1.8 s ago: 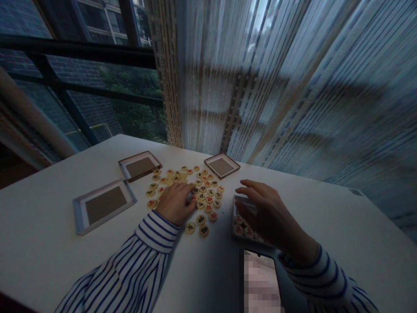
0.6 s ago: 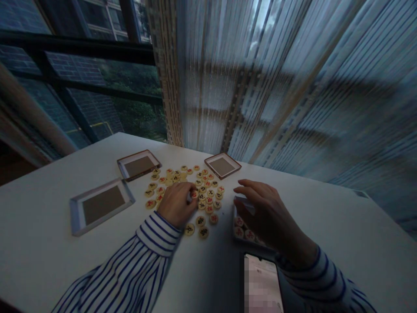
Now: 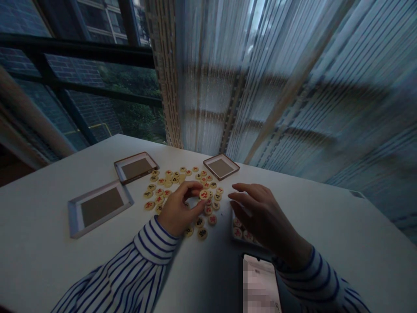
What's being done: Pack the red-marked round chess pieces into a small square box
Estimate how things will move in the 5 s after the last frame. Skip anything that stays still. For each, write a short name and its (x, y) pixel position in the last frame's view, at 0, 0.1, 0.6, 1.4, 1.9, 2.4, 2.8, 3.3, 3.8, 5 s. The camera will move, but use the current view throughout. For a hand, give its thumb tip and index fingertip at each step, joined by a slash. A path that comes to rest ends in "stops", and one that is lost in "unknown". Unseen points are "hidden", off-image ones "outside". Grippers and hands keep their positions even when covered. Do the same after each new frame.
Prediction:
round wooden chess piece with red character: (205, 196) (209, 199) (218, 206) (225, 210) (253, 201) (261, 204) (263, 208) (260, 211) (256, 214) (255, 216)
left hand: (206, 200)/(202, 188) (211, 206)/(206, 192) (220, 214)/(218, 199) (224, 211)/(222, 204) (254, 201)/(248, 195) (241, 214)/(241, 212) (235, 217)/(236, 212) stops
right hand: (235, 203)/(228, 198) (233, 205)/(226, 201) (225, 216)/(220, 205) (225, 218)/(227, 210) (252, 207)/(251, 199) (263, 209)/(260, 202) (264, 209)/(263, 208) (262, 213)/(259, 213) (258, 214)/(257, 216) (258, 216)/(257, 218)

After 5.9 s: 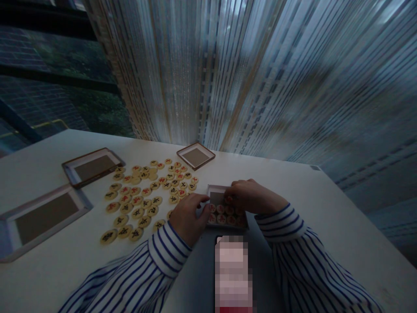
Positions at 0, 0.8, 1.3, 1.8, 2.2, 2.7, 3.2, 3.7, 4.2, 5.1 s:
left hand: (207, 205)/(209, 200) (184, 192)/(184, 183) (174, 195)/(175, 189) (173, 200)/(178, 198) (172, 202)/(178, 200) (173, 201)/(178, 198) (176, 194)/(179, 191) (179, 195)/(180, 190) (181, 195)/(181, 191) (183, 189)/(184, 181)
right hand: (231, 199)/(228, 202) (225, 190)/(221, 189) (216, 197)/(209, 192) (195, 209)/(187, 198) (195, 209)/(187, 198) (195, 208)/(188, 198) (195, 207)/(189, 197) (193, 204)/(189, 194) (188, 202)/(187, 195) (193, 189)/(186, 186)

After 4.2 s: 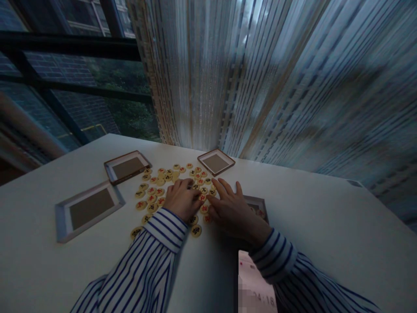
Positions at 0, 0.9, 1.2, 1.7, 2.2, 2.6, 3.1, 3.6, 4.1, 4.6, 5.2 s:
round wooden chess piece with red character: (203, 198) (207, 192) (212, 189) (217, 187) (216, 189) (217, 191) (219, 192) (227, 194) (245, 200) (243, 206) (240, 208)
left hand: (202, 200)/(201, 196) (205, 195)/(206, 187) (212, 192)/(212, 184) (217, 193)/(214, 181) (214, 189)/(216, 179) (215, 189)/(216, 184) (217, 190)/(218, 185) (217, 189)/(218, 189) (219, 194)/(219, 192) (220, 198)/(220, 196) (222, 199)/(221, 198)
right hand: (209, 208)/(208, 201) (215, 196)/(208, 192) (219, 192)/(213, 187) (221, 194)/(218, 187) (221, 197)/(217, 187) (220, 198)/(220, 190) (221, 199)/(216, 187) (229, 200)/(226, 192) (245, 200)/(245, 199) (245, 207)/(246, 209) (242, 207)/(246, 210)

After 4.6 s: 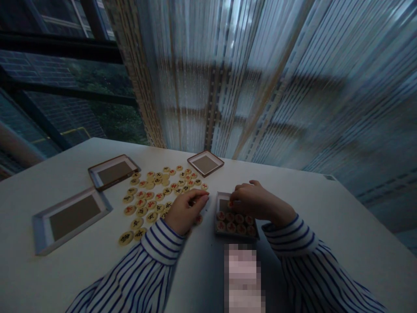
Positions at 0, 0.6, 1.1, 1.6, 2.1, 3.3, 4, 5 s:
left hand: (208, 198)/(209, 196) (210, 199)/(210, 198) (211, 199)/(211, 199) (211, 199)/(211, 199) (210, 200)/(211, 199) (197, 185)/(196, 185) (165, 177)/(166, 179) (182, 200)/(181, 197)
right hand: (232, 204)/(233, 207) (230, 205)/(234, 207) (229, 207)/(233, 208) (231, 206)/(231, 208) (231, 206)/(231, 209) (242, 180)/(237, 177) (220, 168)/(212, 164) (222, 180)/(219, 176)

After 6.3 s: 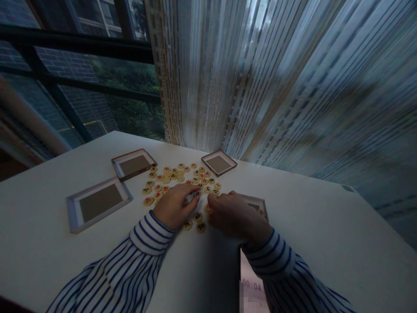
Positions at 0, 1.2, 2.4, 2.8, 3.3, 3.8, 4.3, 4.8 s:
round wooden chess piece with red character: (208, 210) (208, 201) (208, 195) (209, 195) (211, 198) (218, 200) (249, 189) (255, 187)
left hand: (198, 197)/(201, 190) (207, 194)/(204, 199) (205, 198)/(206, 190) (207, 199)/(207, 190) (211, 204)/(209, 193) (214, 206)/(213, 195) (227, 211)/(223, 201) (231, 234)/(236, 210)
right hand: (213, 214)/(212, 207) (214, 204)/(207, 200) (212, 199)/(208, 194) (215, 198)/(209, 195) (215, 205)/(210, 196) (221, 207)/(215, 197) (252, 196)/(248, 188) (258, 192)/(254, 186)

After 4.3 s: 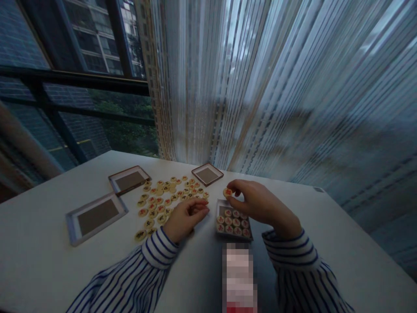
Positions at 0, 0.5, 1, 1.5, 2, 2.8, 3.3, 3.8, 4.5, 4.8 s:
round wooden chess piece with red character: (227, 192) (232, 191) (231, 194) (228, 197) (226, 202) (223, 208) stops
left hand: (210, 212)/(208, 205) (217, 235)/(221, 214) (216, 232)/(220, 220) stops
right hand: (229, 197)/(227, 192) (235, 195)/(232, 191) (234, 197)/(231, 194) (229, 201)/(228, 197) (228, 205)/(227, 204) (224, 209)/(224, 211) stops

